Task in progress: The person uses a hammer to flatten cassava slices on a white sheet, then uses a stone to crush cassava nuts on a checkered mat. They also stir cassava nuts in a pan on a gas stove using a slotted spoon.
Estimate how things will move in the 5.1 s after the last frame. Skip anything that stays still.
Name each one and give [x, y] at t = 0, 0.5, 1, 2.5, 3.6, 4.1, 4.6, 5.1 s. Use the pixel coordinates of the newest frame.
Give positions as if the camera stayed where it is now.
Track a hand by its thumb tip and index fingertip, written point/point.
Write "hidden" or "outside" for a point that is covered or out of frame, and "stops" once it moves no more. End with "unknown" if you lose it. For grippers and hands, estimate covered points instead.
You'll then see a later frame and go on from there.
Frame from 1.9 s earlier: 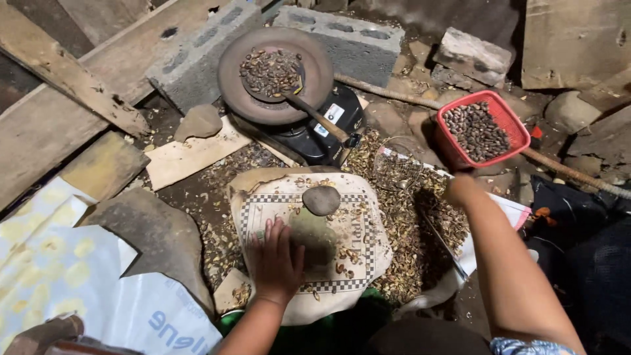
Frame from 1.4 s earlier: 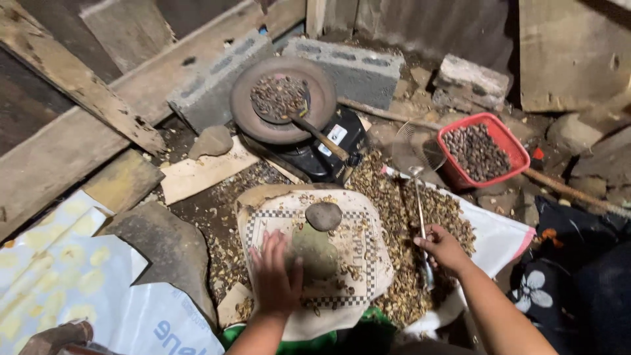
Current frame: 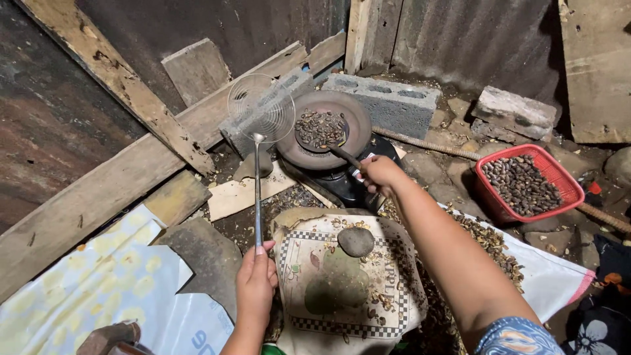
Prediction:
wire skimmer with metal handle: [257, 141] [242, 153] [239, 156] [310, 154] [299, 157] [322, 156] [321, 150] [325, 118]
slotted spoon with wooden handle: [332, 146] [337, 137] [328, 142] [343, 105] [444, 190] stops
batch of roasted brown nuts: [320, 129] [321, 120] [313, 125] [320, 132] [313, 134] [311, 131] [311, 126] [316, 96]
left hand: [260, 250]/[274, 244] [247, 251]/[263, 245] [244, 249]/[259, 244] [303, 209]/[313, 216] [328, 290]/[324, 292] [328, 294]/[323, 297] [327, 293]/[323, 292] [328, 291]/[324, 290]
right hand: [361, 165]/[359, 165] [367, 161]/[366, 158] [363, 166]/[359, 162] [386, 151]/[383, 137] [304, 186]/[312, 190] [368, 191]/[366, 179] [373, 185]/[371, 171] [384, 166]/[381, 150]

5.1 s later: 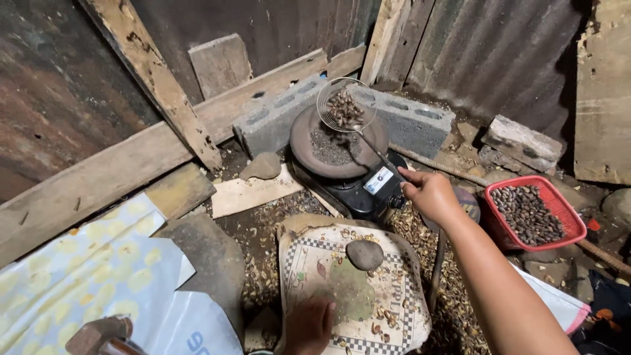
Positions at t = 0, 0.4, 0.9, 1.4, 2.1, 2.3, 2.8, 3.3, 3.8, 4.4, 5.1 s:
wire skimmer with metal handle: [360, 132] [356, 147] [350, 160] [357, 169] stops
round grey stone: [365, 254] [365, 254] [365, 254] [365, 254] [365, 254] [365, 254] [383, 251] [366, 294] [375, 288] [365, 277] [363, 273]
batch of roasted brown nuts: [343, 108] [335, 125] [329, 151] stops
left hand: [333, 305]/[329, 304] [332, 305]/[328, 302] [298, 273]/[299, 263] [281, 260]/[283, 252] [309, 252]/[326, 245] [331, 269]/[340, 267] [354, 299]/[353, 287] [353, 296]/[351, 281] [351, 292]/[347, 284] [340, 292]/[340, 283] [337, 293]/[334, 278]
right hand: [403, 185]/[402, 168] [403, 190]/[400, 174] [358, 161]/[361, 156] [316, 143]/[325, 138] [329, 242]/[332, 232] [362, 293]/[356, 281] [385, 246]/[380, 238] [369, 305]/[365, 280] [375, 294]/[378, 272] [366, 283]/[369, 260] [363, 284]/[366, 261]

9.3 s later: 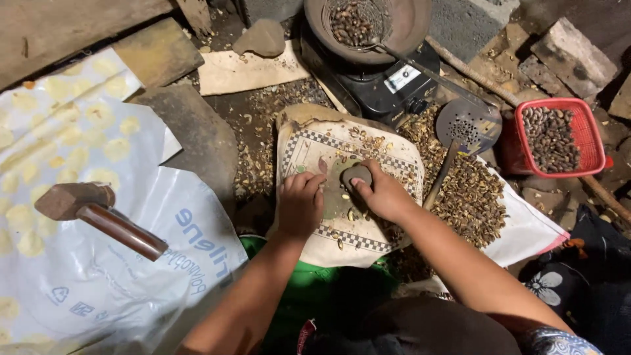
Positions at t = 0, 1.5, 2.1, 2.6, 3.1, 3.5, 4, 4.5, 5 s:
round grey stone: [356, 177] [340, 179] [342, 180] [329, 160] [349, 171] [319, 173] [322, 166] [320, 165] [335, 156]
left hand: [321, 194]/[324, 177] [318, 183]/[322, 169] [314, 185]/[323, 164] [309, 193]/[310, 183] [321, 176]/[318, 158] [309, 189]/[303, 175] [305, 182]/[306, 175] [310, 184]/[303, 163] [319, 192]/[307, 163]
right hand: [354, 183]/[362, 164] [341, 193]/[342, 169] [342, 188]/[341, 166] [325, 169]/[328, 155] [346, 186]/[351, 164] [324, 187]/[319, 165] [323, 183]/[323, 167] [324, 178]/[320, 155] [334, 164]/[339, 142]

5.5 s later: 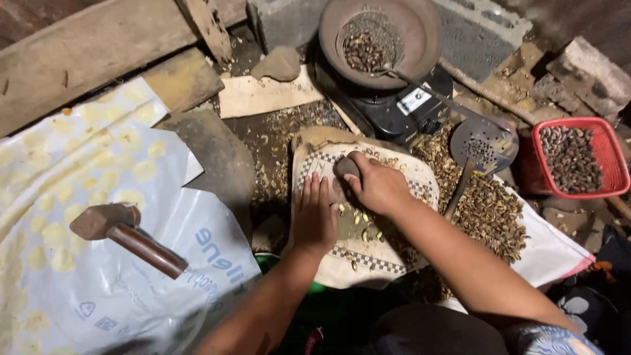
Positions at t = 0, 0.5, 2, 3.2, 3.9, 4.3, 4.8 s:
round grey stone: [346, 169] [347, 183] [400, 181] stops
left hand: [336, 210]/[322, 181] [334, 210]/[321, 182] [328, 200]/[320, 177] [310, 190]/[317, 183] [367, 230]/[369, 227] [347, 220]/[347, 215] [304, 178]/[309, 171]
right hand: [347, 181]/[352, 164] [355, 200]/[346, 173] [421, 150]/[425, 150] [398, 208]/[398, 202] [371, 222]/[372, 238] [390, 214]/[395, 213] [382, 236]/[383, 229]

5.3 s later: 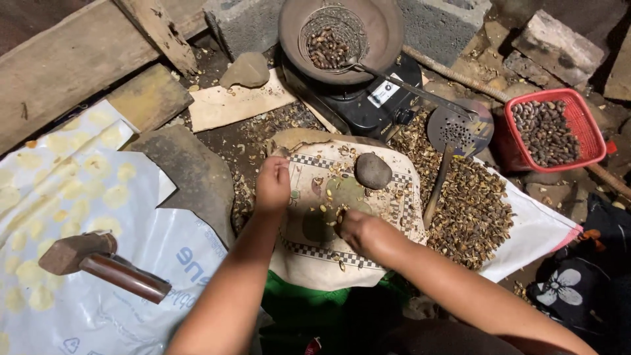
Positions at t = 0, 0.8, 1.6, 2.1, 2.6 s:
left hand: [286, 168]/[287, 163] [327, 226]/[334, 215] [293, 198]/[301, 211] [316, 214]/[321, 209] [289, 211]/[296, 213]
right hand: [350, 239]/[349, 235] [364, 213]/[361, 208] [346, 212]/[355, 221] [346, 223]/[343, 220] [322, 196]/[319, 194]

